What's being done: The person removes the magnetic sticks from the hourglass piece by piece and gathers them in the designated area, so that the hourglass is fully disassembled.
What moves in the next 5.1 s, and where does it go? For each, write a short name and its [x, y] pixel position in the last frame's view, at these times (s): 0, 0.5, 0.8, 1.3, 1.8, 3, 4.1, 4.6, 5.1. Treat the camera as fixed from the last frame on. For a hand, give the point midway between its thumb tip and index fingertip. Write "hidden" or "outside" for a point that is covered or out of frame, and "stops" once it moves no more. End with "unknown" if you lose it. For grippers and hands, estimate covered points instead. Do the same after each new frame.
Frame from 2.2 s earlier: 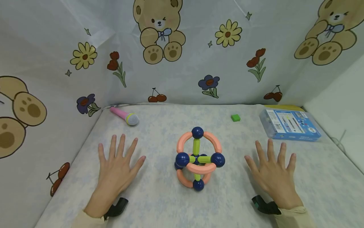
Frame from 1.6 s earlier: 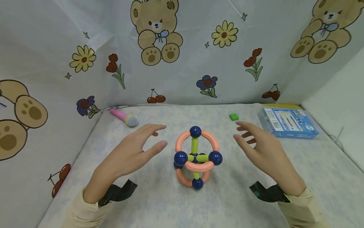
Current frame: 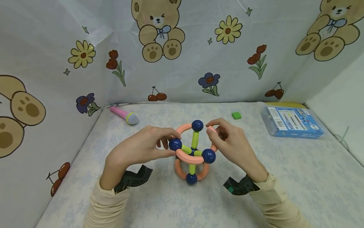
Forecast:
curved pink magnetic stick: [213, 137] [215, 135] [221, 136] [222, 145] [221, 149] [219, 152] stops
right hand: [209, 129] [212, 127] [218, 130] [222, 139] [222, 142] [203, 155] [202, 159] [201, 156] [201, 156]

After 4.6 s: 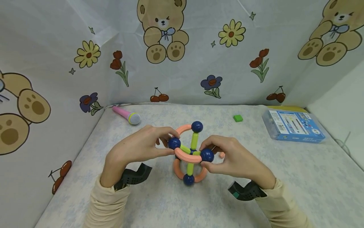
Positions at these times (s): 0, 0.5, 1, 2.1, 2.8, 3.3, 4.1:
dark blue magnetic ball: [207, 155] [207, 154] [209, 155] [209, 152] [209, 152] [207, 152] [221, 137]
right hand: [203, 158] [203, 157] [205, 157] [205, 154] [205, 154] [204, 154] [219, 140]

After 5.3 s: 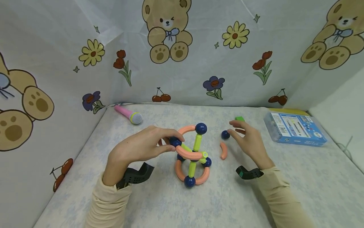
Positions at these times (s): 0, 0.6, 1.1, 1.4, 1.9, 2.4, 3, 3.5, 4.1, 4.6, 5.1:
curved pink magnetic stick: [189, 155] [189, 155] [190, 154] [191, 154] [192, 154] [192, 152] [193, 150] [207, 139] [223, 132] [231, 138] [235, 149]
right hand: [232, 127] [212, 139] [199, 158] [200, 158] [201, 156] [202, 153] [204, 151] [217, 137] [232, 128] [234, 129] [234, 140]

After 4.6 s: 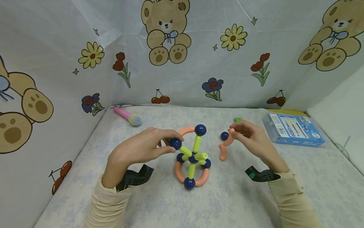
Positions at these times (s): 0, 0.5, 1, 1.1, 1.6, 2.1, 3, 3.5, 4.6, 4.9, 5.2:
curved pink magnetic stick: [230, 139] [234, 150] [234, 152] [234, 152] [230, 153] stops
dark blue magnetic ball: [200, 130] [200, 130] [200, 130] [200, 130] [200, 130] [200, 130] [204, 130] [208, 134] [212, 140] [214, 140] [216, 138]
curved pink magnetic stick: [186, 130] [186, 130] [186, 130] [186, 130] [186, 130] [186, 130] [189, 129] [192, 130] [194, 132] stops
right hand: [232, 130] [233, 140] [234, 146] [234, 147] [232, 149] [232, 150] [208, 132] [209, 136] [211, 142] [213, 141] [215, 139]

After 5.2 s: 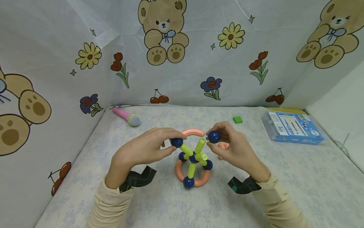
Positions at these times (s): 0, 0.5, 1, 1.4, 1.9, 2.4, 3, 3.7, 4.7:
dark blue magnetic ball: [214, 137] [223, 127] [232, 129] [233, 135] stops
curved pink magnetic stick: [193, 132] [193, 132] [192, 132] [193, 132] [193, 132] [193, 132] [194, 133] [196, 137] [205, 136]
right hand: [213, 138] [224, 128] [234, 128] [237, 134] [236, 131] [226, 126] [206, 139] [205, 144] [214, 131]

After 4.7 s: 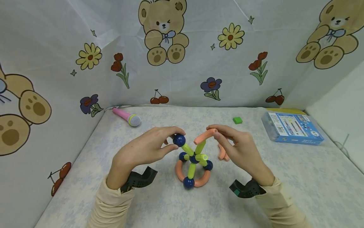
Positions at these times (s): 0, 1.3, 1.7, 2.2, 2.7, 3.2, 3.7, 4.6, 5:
curved pink magnetic stick: [205, 136] [235, 148] [236, 153] stops
right hand: [214, 131] [234, 140] [234, 144] [234, 145] [234, 142] [218, 139] [202, 146] [196, 161] [192, 161]

